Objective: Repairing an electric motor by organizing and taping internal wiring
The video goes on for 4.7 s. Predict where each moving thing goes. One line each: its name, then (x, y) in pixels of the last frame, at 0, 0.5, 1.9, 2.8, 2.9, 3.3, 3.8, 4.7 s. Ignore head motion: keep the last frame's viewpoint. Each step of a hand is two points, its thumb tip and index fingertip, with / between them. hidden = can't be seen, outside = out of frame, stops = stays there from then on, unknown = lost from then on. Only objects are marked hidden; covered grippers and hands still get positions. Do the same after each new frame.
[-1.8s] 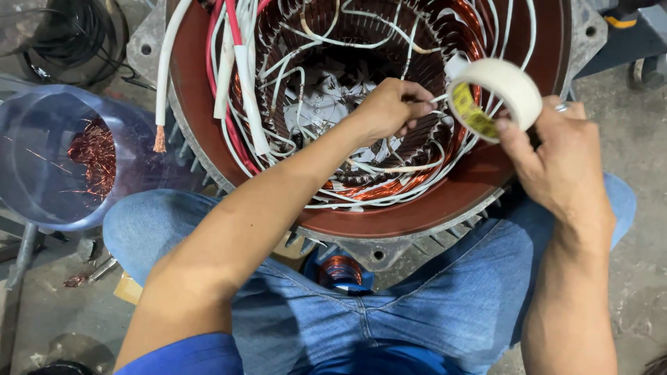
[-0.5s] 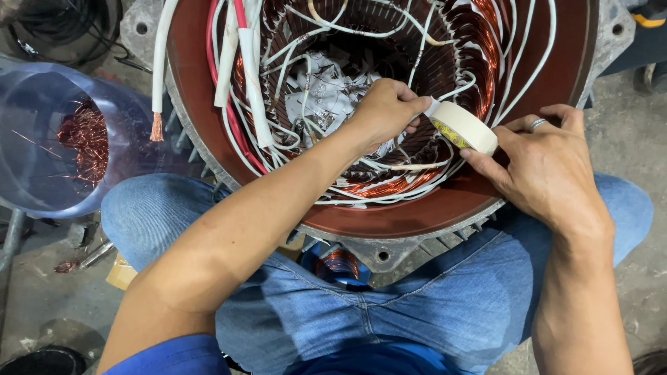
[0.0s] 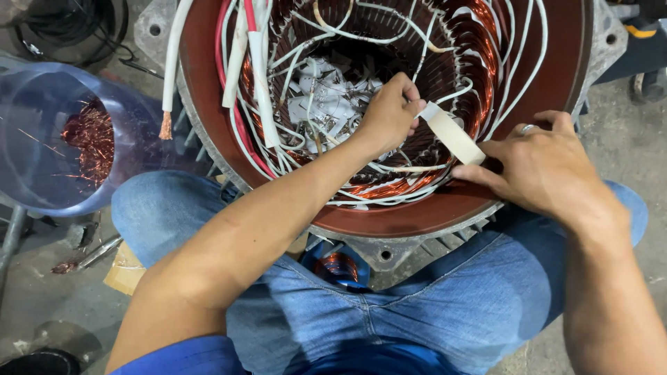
roll of masking tape: (454, 136) (437, 145) (436, 127) (415, 90) (415, 89) (413, 70) (438, 83) (434, 93)
white sleeved lead wire: (427, 107) (423, 107) (425, 104) (440, 117) (445, 109) (422, 112) (402, 122) hidden
left hand: (423, 100)/(417, 103) (419, 104)/(414, 104) (419, 112)/(419, 112) (435, 126)/(436, 134) (427, 125)/(432, 112) (416, 120)/(401, 113) (403, 115)/(412, 114) (423, 111)/(419, 109)
right hand: (459, 174)/(486, 158) (413, 126)/(437, 106) (435, 144)/(438, 128) (409, 108)/(413, 81) (415, 95)/(413, 70) (415, 88)/(432, 55) (461, 111)/(463, 67) (418, 98)/(430, 65)

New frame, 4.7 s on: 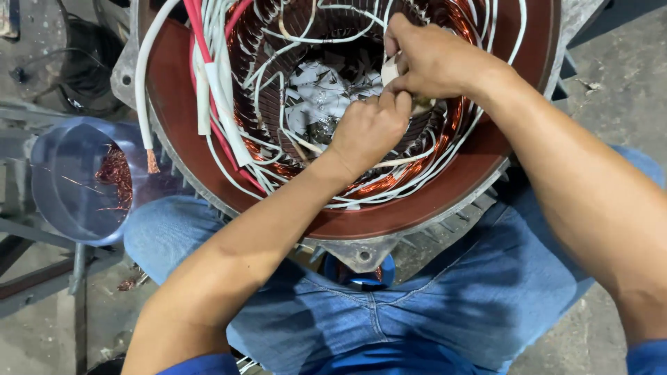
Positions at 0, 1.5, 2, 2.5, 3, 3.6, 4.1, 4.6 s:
roll of masking tape: (402, 81) (371, 45) (368, 32) (375, 35) (391, 36) (434, 105) (416, 100) (419, 101)
left hand: (397, 101)/(394, 100) (399, 105)/(402, 104) (387, 79)/(403, 84) (386, 79)/(401, 83) (406, 99)/(407, 95) (397, 97)/(390, 102) (381, 98)/(383, 94) (387, 98)/(377, 91)
right hand: (387, 89)/(394, 54) (373, 57)/(371, 23) (420, 44)/(426, 34) (406, 91)/(407, 89) (404, 12)/(404, 26) (436, 129)/(432, 115) (398, 70)/(399, 68) (394, 99)/(389, 83)

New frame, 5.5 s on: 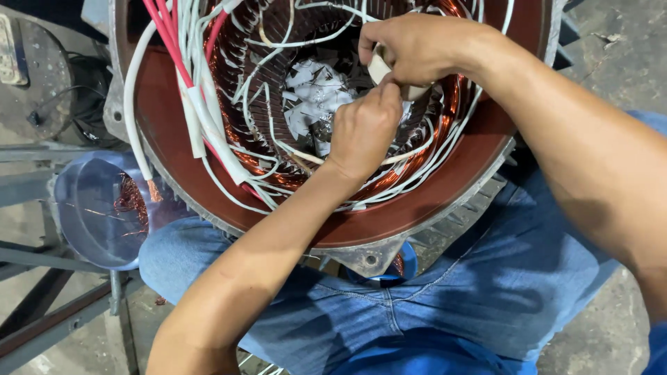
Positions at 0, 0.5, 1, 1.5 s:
roll of masking tape: (394, 71) (385, 60) (371, 38) (424, 102)
white sleeved lead wire: (389, 92) (396, 96) (390, 89) (386, 77)
left hand: (389, 99)/(388, 94) (404, 101)/(398, 107) (389, 91)/(395, 96) (390, 83)/(386, 93)
right hand: (396, 82)/(368, 64) (381, 86)/(396, 45) (395, 74)/(389, 22) (459, 141)/(437, 115)

